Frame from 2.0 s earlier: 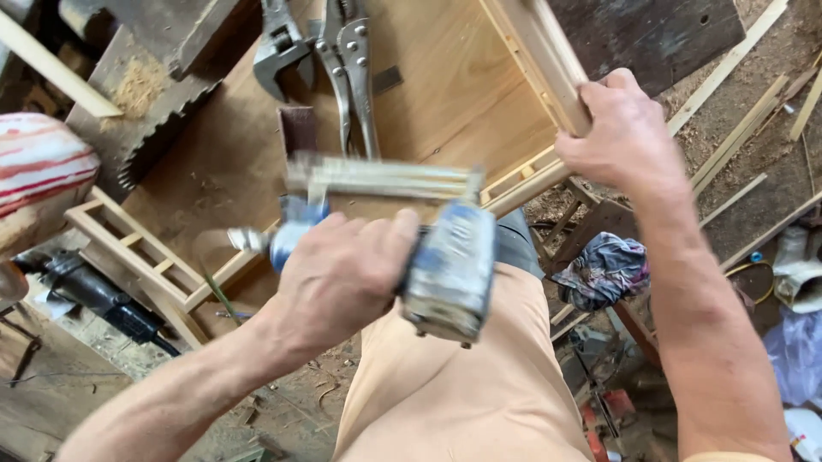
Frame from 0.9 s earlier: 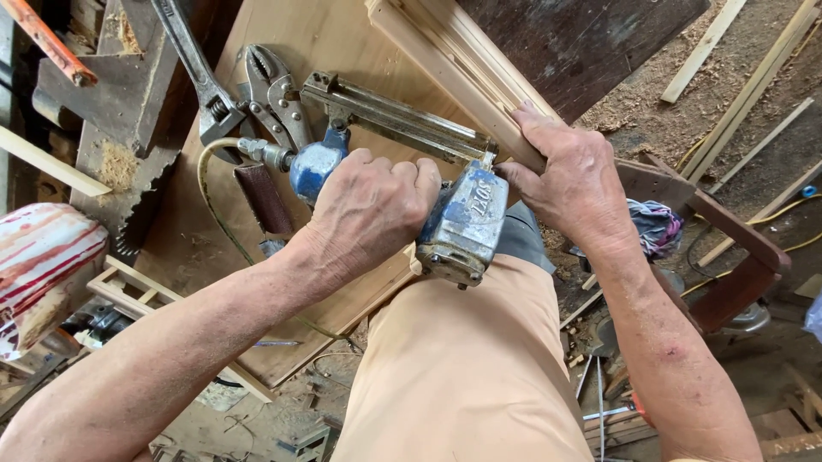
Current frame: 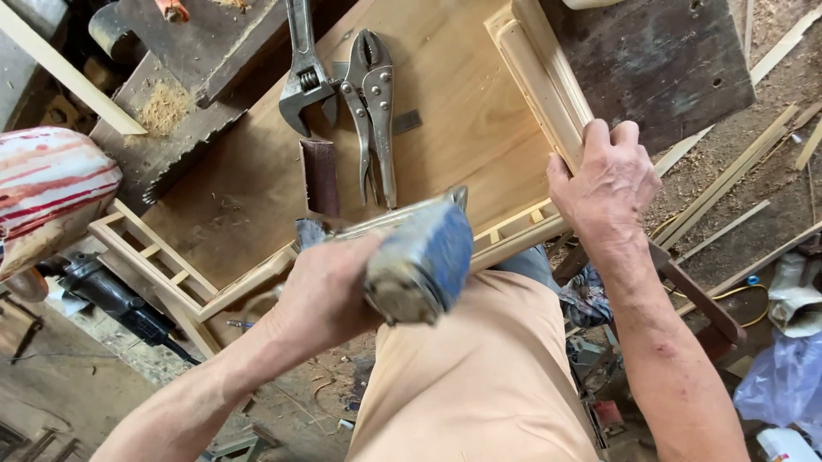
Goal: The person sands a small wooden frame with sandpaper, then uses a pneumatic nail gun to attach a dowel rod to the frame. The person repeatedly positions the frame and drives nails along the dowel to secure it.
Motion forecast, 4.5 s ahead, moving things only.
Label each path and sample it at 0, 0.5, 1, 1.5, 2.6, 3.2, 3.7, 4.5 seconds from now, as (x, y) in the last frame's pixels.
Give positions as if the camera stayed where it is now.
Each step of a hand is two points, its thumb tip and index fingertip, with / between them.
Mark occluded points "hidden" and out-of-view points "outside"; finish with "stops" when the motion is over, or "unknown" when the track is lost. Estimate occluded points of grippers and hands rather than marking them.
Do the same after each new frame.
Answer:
blue pneumatic nail gun: (398, 257) (395, 163) (363, 276) (489, 224) (530, 222) (542, 220) (492, 230) (478, 250)
left hand: (384, 292)/(394, 247) (433, 204)/(418, 217) (378, 316)/(378, 277) (467, 265)/(469, 242) (496, 250)/(493, 233) (503, 244)/(502, 232) (465, 270)/(471, 247) (440, 278)/(448, 254)
right hand: (556, 161)/(588, 148) (538, 113)/(566, 89) unknown

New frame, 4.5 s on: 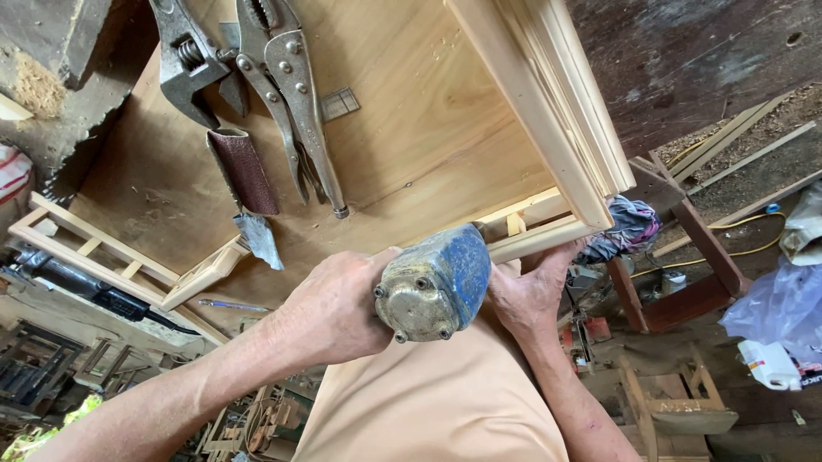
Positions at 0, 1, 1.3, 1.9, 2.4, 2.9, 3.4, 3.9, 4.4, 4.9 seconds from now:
blue pneumatic nail gun: (430, 282) (436, 284) (369, 318) (334, 367) (460, 367) (467, 310) (472, 304) (492, 279) (489, 287) (610, 293)
left hand: (383, 320)/(395, 288) (384, 322)/(393, 284) (336, 359)/(357, 307) (319, 403)/(313, 358) (477, 394)/(449, 370) (505, 320)/(495, 319) (514, 307)/(504, 315) (476, 306)/(482, 267) (529, 309)/(507, 299) (628, 312)/(596, 298)
right hand: (467, 250)/(555, 203) (472, 255)/(560, 201) (475, 264)/(570, 206) (484, 241)/(462, 235) (507, 253)/(456, 238) (478, 246)/(474, 213) (494, 231)/(479, 216) (488, 237)/(479, 209) (488, 234)/(485, 210) (626, 228)/(637, 204)

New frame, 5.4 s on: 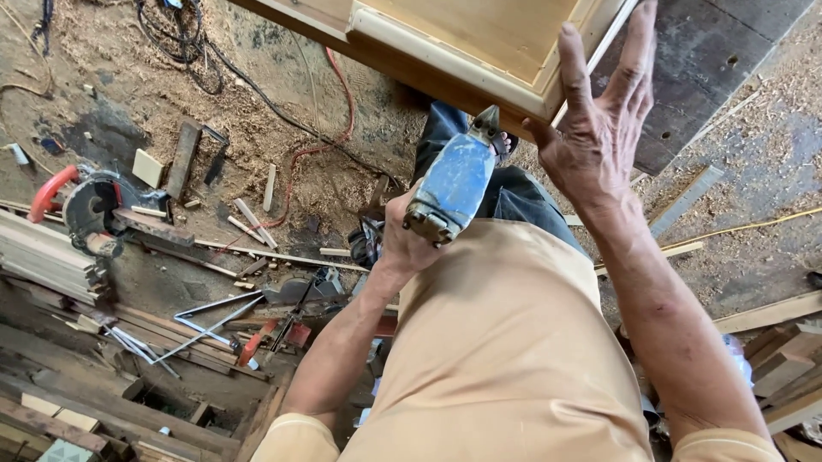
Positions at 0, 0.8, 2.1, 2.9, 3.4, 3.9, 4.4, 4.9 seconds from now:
blue pneumatic nail gun: (453, 182) (444, 169) (808, 204) outside outside outside outside (747, 202)
left hand: (453, 212)/(442, 204) (447, 206)/(437, 198) outside (621, 56)/outside (720, 72)/(753, 6) (702, 79)/(745, 10) (711, 93)/(699, 40) (695, 93)/(700, 42)
right hand: (524, 108)/(570, 34) (509, 112)/(541, 70) (780, 234)/(776, 208) (821, 137)/outside outside outside outside (732, 224)/(744, 166)

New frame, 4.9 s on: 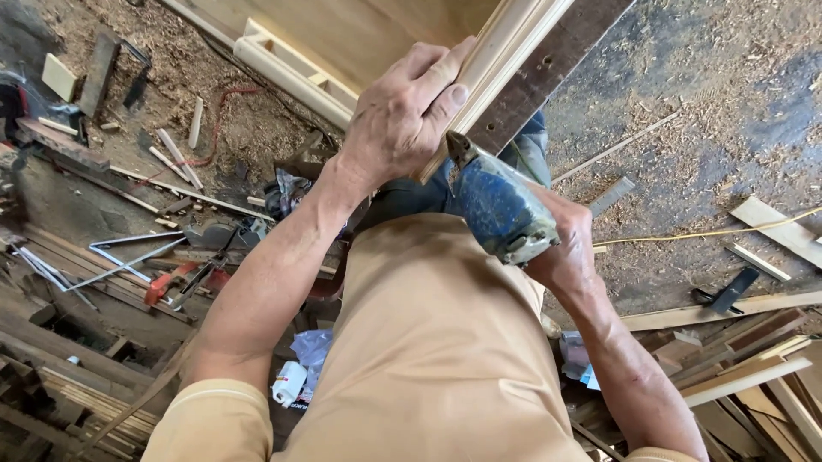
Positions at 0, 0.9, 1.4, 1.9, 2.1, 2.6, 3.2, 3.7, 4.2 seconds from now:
blue pneumatic nail gun: (501, 205) (494, 206) (564, 263) (608, 280) (589, 296) (116, 300) outside outside hidden
left hand: (461, 91)/(468, 40) (459, 93)/(468, 40) (439, 198)/(442, 141) (446, 206)/(431, 185) (445, 269)/(432, 249) (187, 324)/(102, 309) outside outside outside
right hand: (489, 224)/(502, 172) (481, 223)/(494, 185) (516, 246)/(526, 244) (564, 297)/(563, 296) (571, 289)/(568, 262) (120, 257)/(120, 237) outside outside outside

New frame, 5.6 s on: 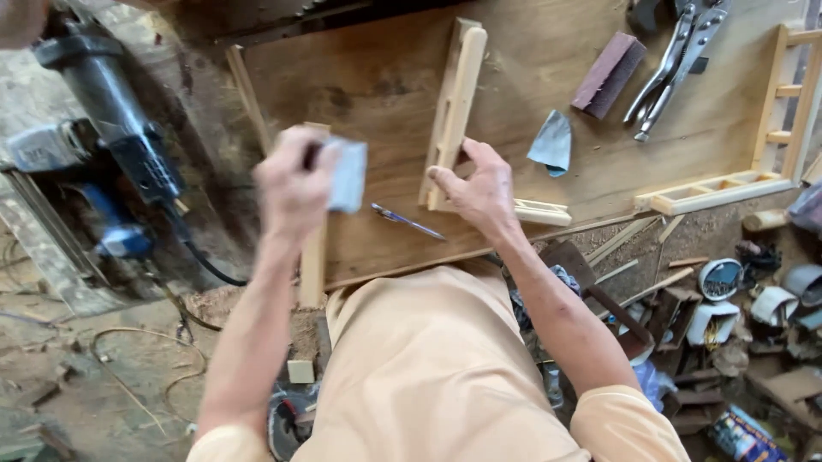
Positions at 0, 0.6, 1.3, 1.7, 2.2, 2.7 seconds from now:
L-shaped wooden railing frame: (456, 148) (466, 173) stops
folded blue-grey sandpaper: (344, 176) (389, 148) (389, 148) (389, 148) (277, 164) hidden
flat wooden strip: (313, 237) (292, 194) (250, 207) stops
left hand: (323, 152)/(319, 140) (317, 233)/(299, 222) (602, 223)/(613, 209) (441, 233)/(431, 220) (257, 205)/(253, 184) (329, 213)/(310, 195)
right hand: (431, 177)/(453, 140) (617, 108)/(650, 91) (625, 76)/(641, 72) (598, 107)/(613, 101) (393, 179)/(385, 148) (625, 72)/(659, 66)

